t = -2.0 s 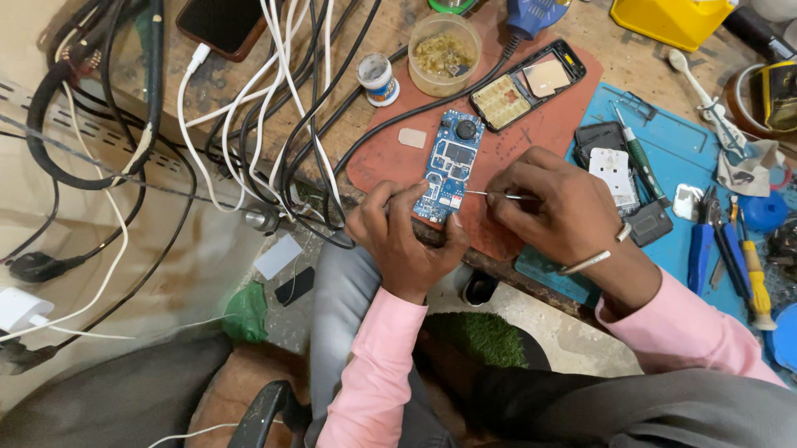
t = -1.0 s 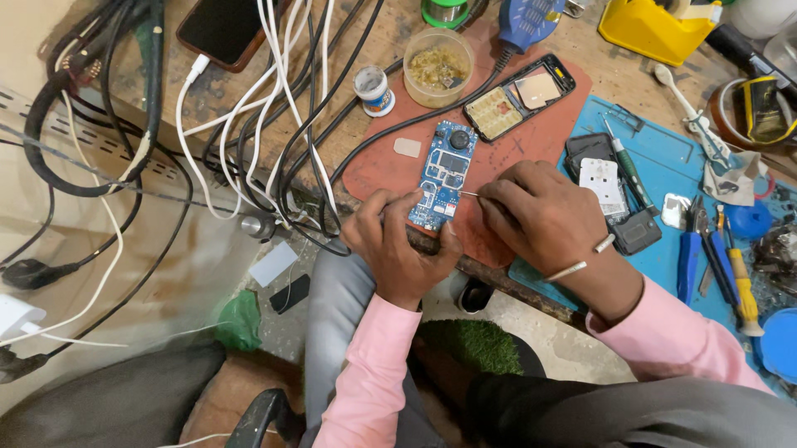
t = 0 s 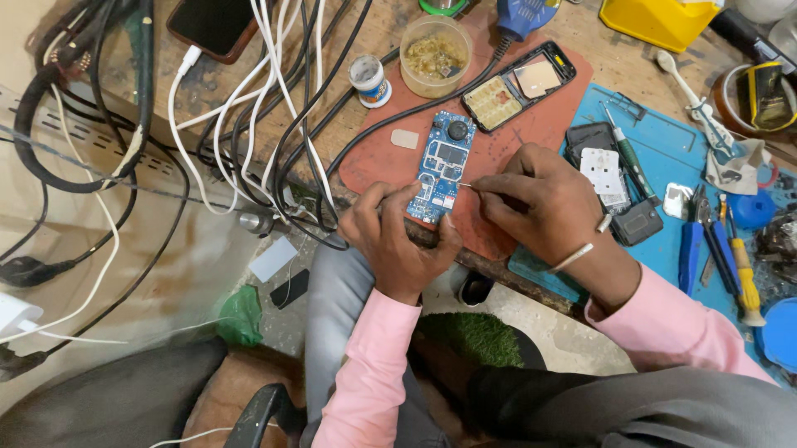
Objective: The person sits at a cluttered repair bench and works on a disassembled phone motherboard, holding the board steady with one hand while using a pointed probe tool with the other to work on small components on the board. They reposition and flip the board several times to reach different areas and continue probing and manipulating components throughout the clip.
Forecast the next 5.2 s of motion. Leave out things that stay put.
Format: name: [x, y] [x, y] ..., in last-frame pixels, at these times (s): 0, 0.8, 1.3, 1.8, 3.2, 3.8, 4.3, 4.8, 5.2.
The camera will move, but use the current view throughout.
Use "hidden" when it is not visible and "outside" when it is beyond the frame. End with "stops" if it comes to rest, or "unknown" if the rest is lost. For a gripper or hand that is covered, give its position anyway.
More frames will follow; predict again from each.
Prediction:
thin metal probe tool: [486, 188] [474, 187] [472, 187] [475, 188] [473, 192] [471, 194] [473, 190] stops

